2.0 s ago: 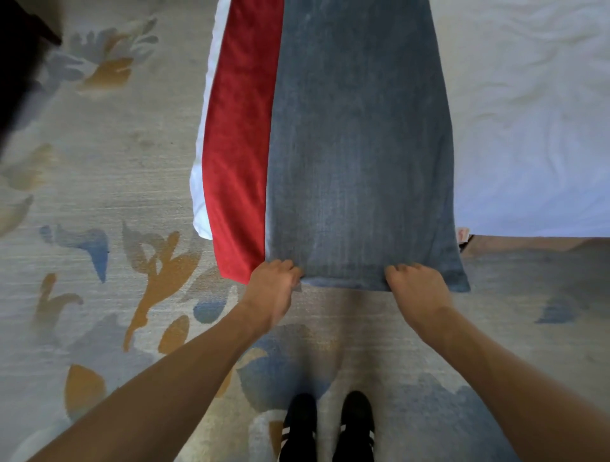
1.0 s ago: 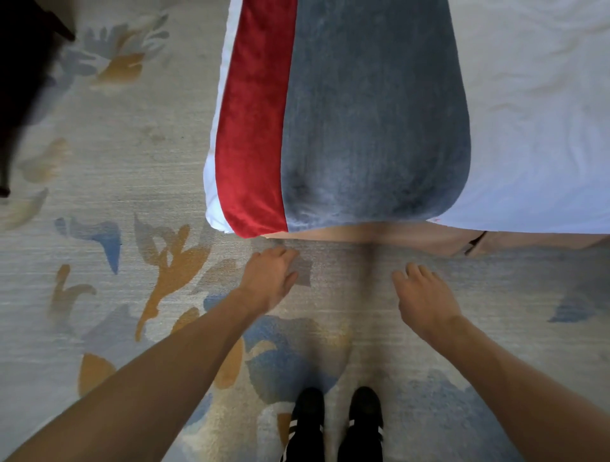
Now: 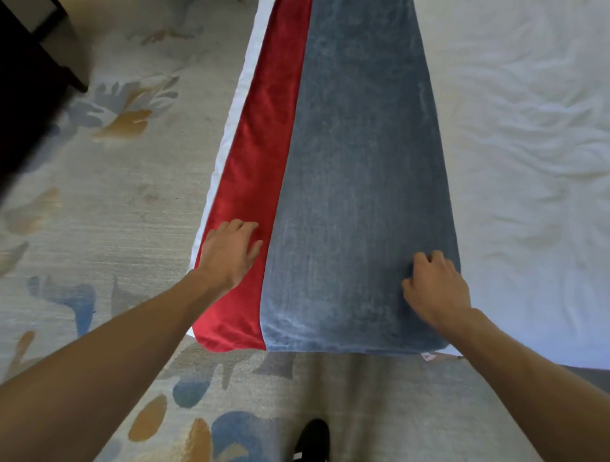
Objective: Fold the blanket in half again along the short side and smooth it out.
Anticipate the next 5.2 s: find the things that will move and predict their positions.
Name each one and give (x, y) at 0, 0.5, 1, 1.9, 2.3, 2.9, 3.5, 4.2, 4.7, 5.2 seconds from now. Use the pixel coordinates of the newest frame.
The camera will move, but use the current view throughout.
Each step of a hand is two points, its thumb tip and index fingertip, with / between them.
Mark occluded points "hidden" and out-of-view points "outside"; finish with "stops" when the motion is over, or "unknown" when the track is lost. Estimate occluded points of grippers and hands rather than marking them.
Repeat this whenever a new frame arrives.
grey blanket with red stripe: (338, 148) (339, 149) (338, 156) (340, 154) (344, 155) (344, 133) stops
left hand: (259, 240)/(255, 224) (224, 222)/(227, 209) (212, 233)/(215, 216) (208, 272)/(211, 253) (228, 261)/(215, 242) (258, 244)/(232, 217) (303, 212)/(286, 182) (305, 208)/(313, 181) (311, 228)/(327, 203) (272, 183)/(284, 168)
right hand: (412, 276)/(420, 272) (436, 253)/(442, 243) (440, 262)/(444, 245) (457, 302)/(456, 296) (454, 295)/(460, 289) (400, 265)/(418, 241) (403, 237)/(419, 213) (371, 237)/(400, 224) (360, 256)/(392, 243) (266, 233)/(296, 218)

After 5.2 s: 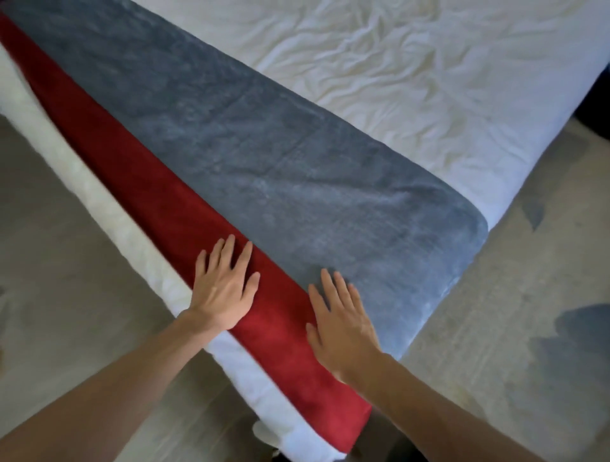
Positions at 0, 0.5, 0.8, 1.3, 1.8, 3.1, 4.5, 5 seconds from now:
grey blanket with red stripe: (238, 157) (238, 157) (238, 157) (238, 157) (238, 157) (236, 143) (173, 120) (158, 117)
left hand: (254, 273)/(243, 249) (216, 274)/(206, 244) (254, 266)/(250, 234) (268, 201)/(270, 171) (257, 167)/(267, 143) (296, 89)/(301, 82) (176, 157)/(193, 138) (107, 172)/(116, 162)
right hand: (307, 318)/(312, 277) (253, 324)/(274, 284) (256, 327)/(276, 288) (287, 254)/(311, 229) (277, 202)/(307, 187) (346, 125)/(357, 121) (193, 185)/(203, 166) (110, 198)/(119, 194)

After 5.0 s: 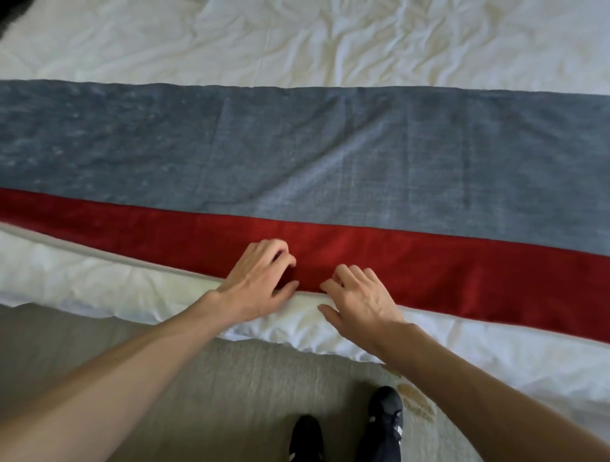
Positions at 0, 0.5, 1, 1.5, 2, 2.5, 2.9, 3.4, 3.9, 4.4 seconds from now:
grey blanket with red stripe: (295, 186) (285, 188) (278, 188) (278, 188) (278, 188) (278, 188) (278, 188) (235, 188) (235, 203) (235, 203)
left hand: (296, 280)/(289, 263) (268, 300)/(274, 293) (296, 278)/(286, 238) (271, 259)/(264, 219) (266, 181)/(260, 150) (257, 120)/(260, 101) (205, 87)/(217, 84) (210, 86)/(209, 87) (210, 102)/(212, 79) (179, 130)/(183, 108)
right hand: (329, 308)/(332, 297) (348, 321)/(335, 310) (316, 283)/(333, 245) (314, 260)/(324, 231) (319, 191)/(326, 167) (308, 132)/(315, 116) (289, 95)/(291, 76) (278, 90)/(277, 86) (238, 104)/(253, 86) (198, 142)/(217, 121)

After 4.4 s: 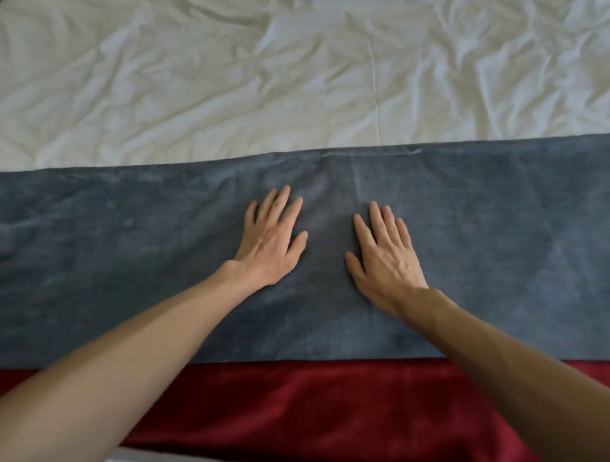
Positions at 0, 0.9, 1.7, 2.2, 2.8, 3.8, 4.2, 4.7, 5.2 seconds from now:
grey blanket with red stripe: (329, 286) (329, 286) (287, 256) (267, 254) (221, 259) (208, 263) (196, 269) (170, 264) (145, 267)
left hand: (303, 231)/(296, 196) (151, 414)/(145, 368) outside outside/(9, 452) outside outside outside outside outside
right hand: (347, 251)/(359, 213) outside/(219, 416) outside outside outside outside outside outside outside

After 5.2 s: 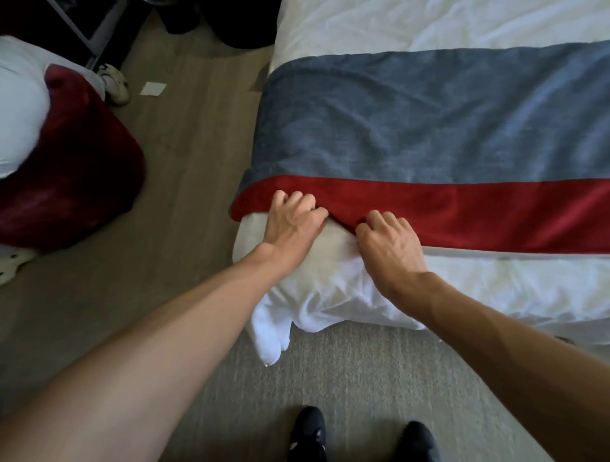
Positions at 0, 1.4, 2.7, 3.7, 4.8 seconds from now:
grey blanket with red stripe: (472, 148) (468, 142) (430, 152) (425, 150) (403, 163)
left hand: (324, 212)/(318, 219) (283, 234)/(286, 235) (280, 229)/(281, 230) (256, 221)/(258, 227) (195, 269)/(194, 265)
right hand: (384, 251)/(372, 249) (388, 250)/(372, 244) (333, 245)/(325, 246) (297, 225)/(289, 230) (305, 258)/(291, 262)

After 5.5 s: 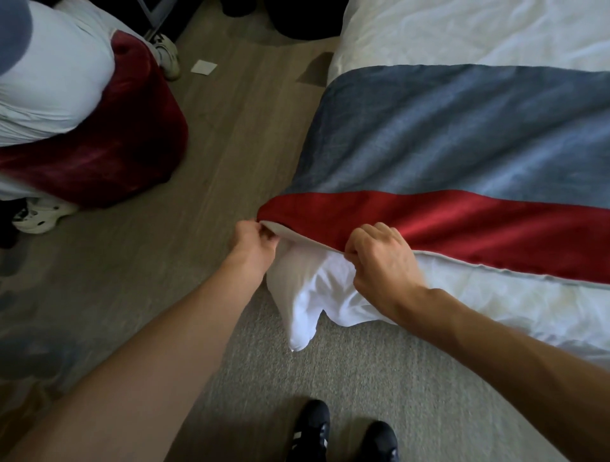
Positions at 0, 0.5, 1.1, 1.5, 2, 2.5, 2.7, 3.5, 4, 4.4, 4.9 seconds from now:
grey blanket with red stripe: (496, 162) (471, 162) (473, 161) (473, 160) (463, 157) (454, 156) (468, 164) (516, 189) (516, 189) (474, 163) (478, 122)
left hand: (262, 223)/(270, 213) (244, 197)/(235, 182) (264, 243)/(260, 248) (277, 248)/(274, 251) (255, 246)/(259, 242) (253, 258)/(255, 259) (264, 219)/(260, 208) (364, 117)/(359, 99) (353, 76)/(352, 64) (350, 63)/(351, 65) (403, 74)/(400, 50)
right hand: (367, 257)/(354, 257) (357, 255)/(344, 252) (361, 262)/(349, 261) (358, 271)/(348, 269) (343, 279)/(328, 272) (325, 273)/(324, 273) (316, 243)/(322, 237) (406, 134)/(412, 108) (418, 83)/(420, 85) (431, 66)/(435, 69) (418, 67)/(436, 50)

